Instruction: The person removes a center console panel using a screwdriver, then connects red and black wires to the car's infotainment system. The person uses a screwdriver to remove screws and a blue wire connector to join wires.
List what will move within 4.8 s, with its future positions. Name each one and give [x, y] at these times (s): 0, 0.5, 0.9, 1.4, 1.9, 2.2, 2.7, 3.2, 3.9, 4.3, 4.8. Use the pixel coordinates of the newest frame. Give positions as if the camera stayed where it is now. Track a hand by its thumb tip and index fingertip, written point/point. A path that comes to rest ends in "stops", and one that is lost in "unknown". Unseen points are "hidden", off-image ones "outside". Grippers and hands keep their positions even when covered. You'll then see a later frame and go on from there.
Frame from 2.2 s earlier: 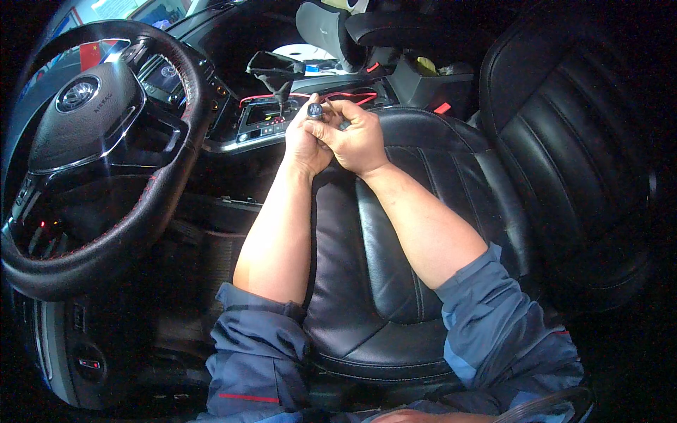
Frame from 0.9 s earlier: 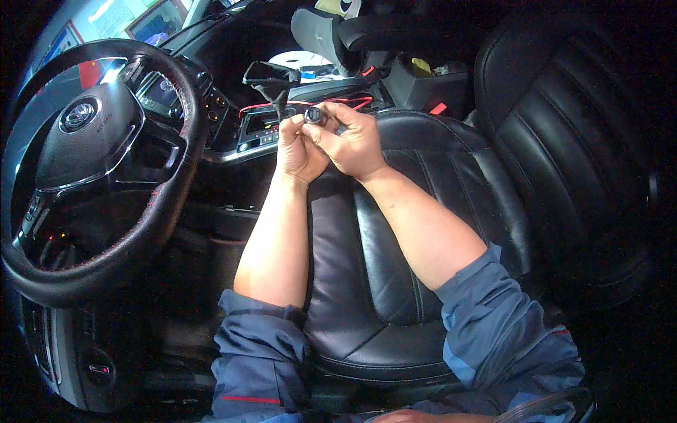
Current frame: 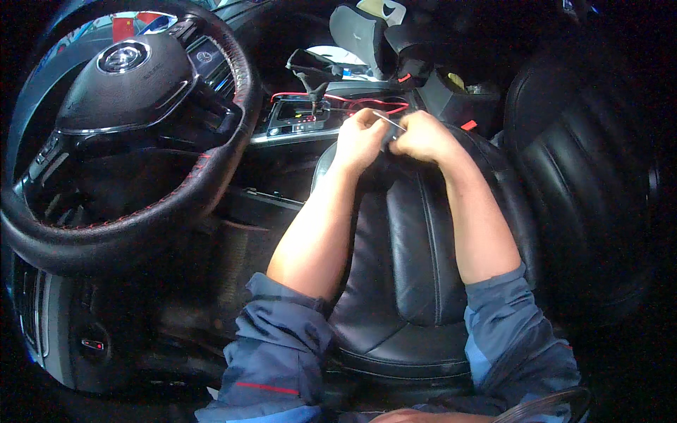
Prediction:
small black cylindrical socket: [388, 137] [416, 150] stops
green-handled screwdriver: [396, 125] [365, 112] [337, 138] [338, 134] [346, 139] [337, 135] [333, 134] [334, 132] stops
black plastic console trim panel: [264, 202] [264, 202] [287, 207] [252, 277] [240, 284] [270, 265] [226, 212] stops
left hand: [381, 121]/[382, 119] [317, 112]/[313, 110] [285, 179]/[278, 177] [268, 230]/[263, 231] [256, 256]/[254, 244] [275, 213]/[268, 217] [250, 131]/[267, 129] [251, 134]/[272, 138] [252, 136]/[271, 143] [252, 140]/[284, 138] [260, 144]/[277, 126]
right hand: [394, 149]/[402, 143] [349, 115]/[359, 115] [339, 148]/[346, 141] [338, 147]/[348, 144] [339, 144]/[350, 140] [335, 147]/[348, 140] [334, 147]/[343, 145] [329, 145]/[340, 143] stops

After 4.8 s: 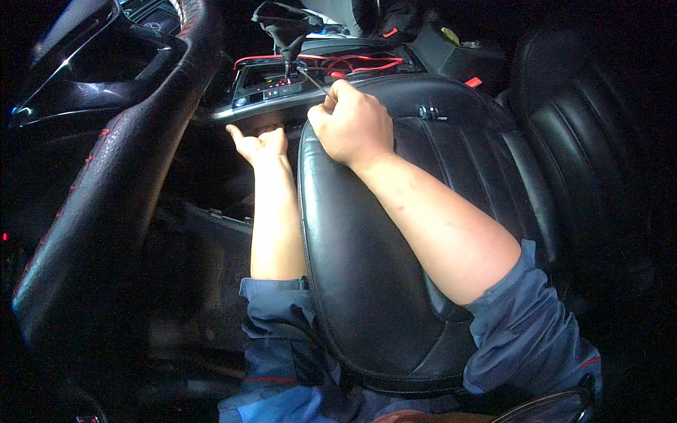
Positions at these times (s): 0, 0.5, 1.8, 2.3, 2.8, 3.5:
green-handled screwdriver: [324, 92] [332, 85] [346, 174] [333, 170] [276, 104] hidden
black plastic console trim panel: [217, 222] [217, 222] [252, 250] [270, 258] [263, 185] [288, 182]
left hand: [224, 126]/[243, 101] [247, 118]/[254, 120] [262, 238]/[226, 247] [257, 243]/[211, 222] [289, 162]/[280, 157] [253, 102]/[269, 92]
right hand: [321, 109]/[333, 109] [323, 103]/[336, 102] [325, 198]/[348, 169] [325, 183]/[312, 165] [280, 114]/[282, 97] [284, 109]/[290, 101]

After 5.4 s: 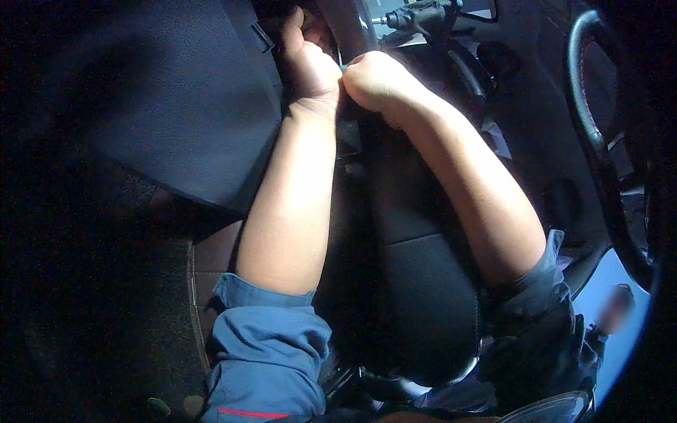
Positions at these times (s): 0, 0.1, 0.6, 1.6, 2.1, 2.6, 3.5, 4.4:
green-handled screwdriver: [343, 67] [342, 68] [342, 65] [341, 54] [339, 63] [345, 54] [336, 43] [341, 32]
left hand: [281, 13]/[304, 6] [280, 17]/[301, 11] [288, 12]/[308, 9] [308, 1]/outside [298, 11]/[315, 5] [302, 1]/outside outside outside
right hand: [344, 80]/[349, 87] [342, 79]/[349, 86] [345, 80]/[349, 86] [344, 80]/[345, 81] [346, 91]/[347, 90] [342, 74]/[348, 81] [329, 81]/[335, 84] [331, 70]/[332, 76]

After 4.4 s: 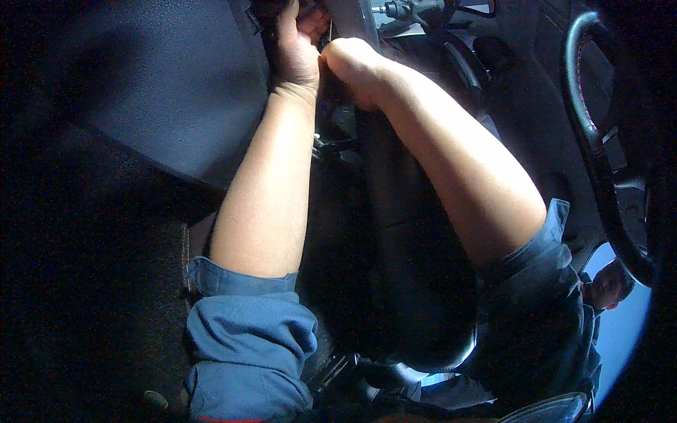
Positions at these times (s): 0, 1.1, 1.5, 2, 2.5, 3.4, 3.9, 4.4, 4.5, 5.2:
right hand: [320, 75]/[320, 80] [313, 81]/[311, 62] [312, 80]/[309, 68] [312, 95]/[308, 75] [306, 85]/[305, 67] [315, 87]/[311, 71] [323, 92]/[314, 68] [325, 91]/[315, 69] [323, 91]/[313, 70] [304, 66]/[303, 58]

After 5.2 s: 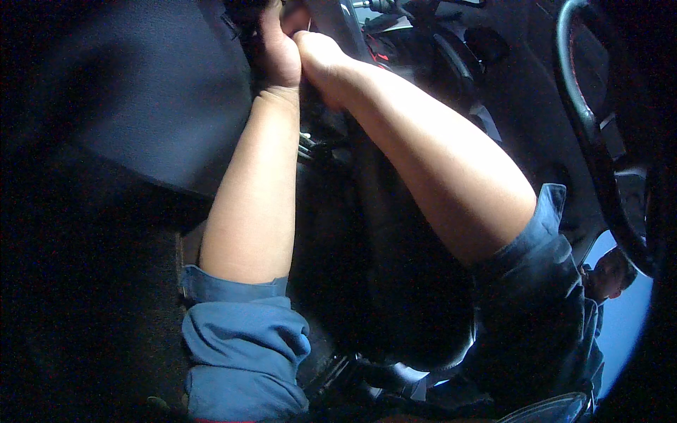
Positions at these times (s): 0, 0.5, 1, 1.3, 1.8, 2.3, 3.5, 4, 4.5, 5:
small black cylindrical socket: hidden hidden hidden [415, 135] [399, 135] [412, 128] [413, 137] [419, 145] [421, 142] [412, 143]
green-handled screwdriver: [310, 29] [297, 27] [284, 51] [277, 65] [272, 59] [272, 59] [271, 57] [269, 59] [279, 62] [284, 56]
left hand: [262, 7]/outside [279, 22]/[285, 39] [293, 21]/[298, 21] [277, 21]/[281, 27] [274, 19]/[277, 26] [273, 21]/[278, 28] [272, 21]/[278, 30] [272, 21]/[278, 29] [274, 22]/[280, 31] [261, 24]/[284, 27]
right hand: [287, 69]/[286, 61] [287, 50]/[277, 57] [424, 176]/[421, 145] [437, 209]/[425, 210] [405, 128]/[400, 136] [400, 141]/[415, 126] [399, 142]/[408, 135] [401, 145]/[411, 139] [406, 144]/[416, 142] [414, 143]/[421, 137]

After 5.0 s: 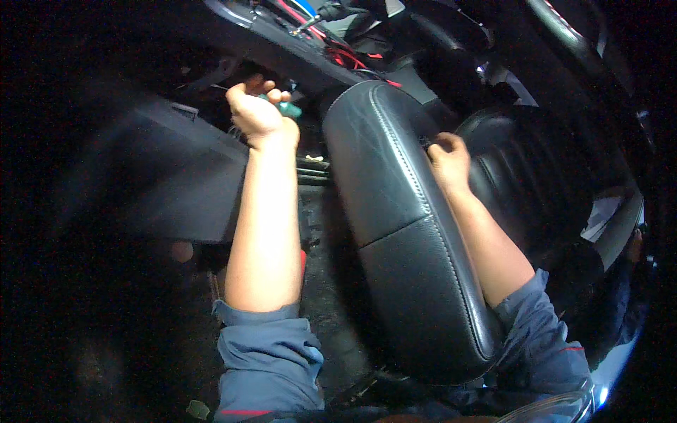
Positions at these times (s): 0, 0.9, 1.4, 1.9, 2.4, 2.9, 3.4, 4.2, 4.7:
green-handled screwdriver: [270, 103] [285, 71] [290, 77] [291, 74] [286, 71] [277, 58] [278, 56] [275, 55] [273, 54]
left hand: [236, 82]/[259, 76] [215, 66]/[246, 45] [221, 61]/[243, 41] [229, 60]/[247, 41] [235, 57]/[250, 42] [225, 64]/[246, 42] [227, 54]/[245, 34] [223, 57]/[252, 38] [216, 60]/[241, 42]
right hand: [433, 141]/[440, 131] [285, 95]/[299, 95] [283, 105]/[306, 102] [302, 103]/[300, 106] [287, 95]/[291, 102] [266, 84]/[260, 94] [257, 79]/[252, 96] [248, 94]/[257, 96] [256, 96]/[263, 96]

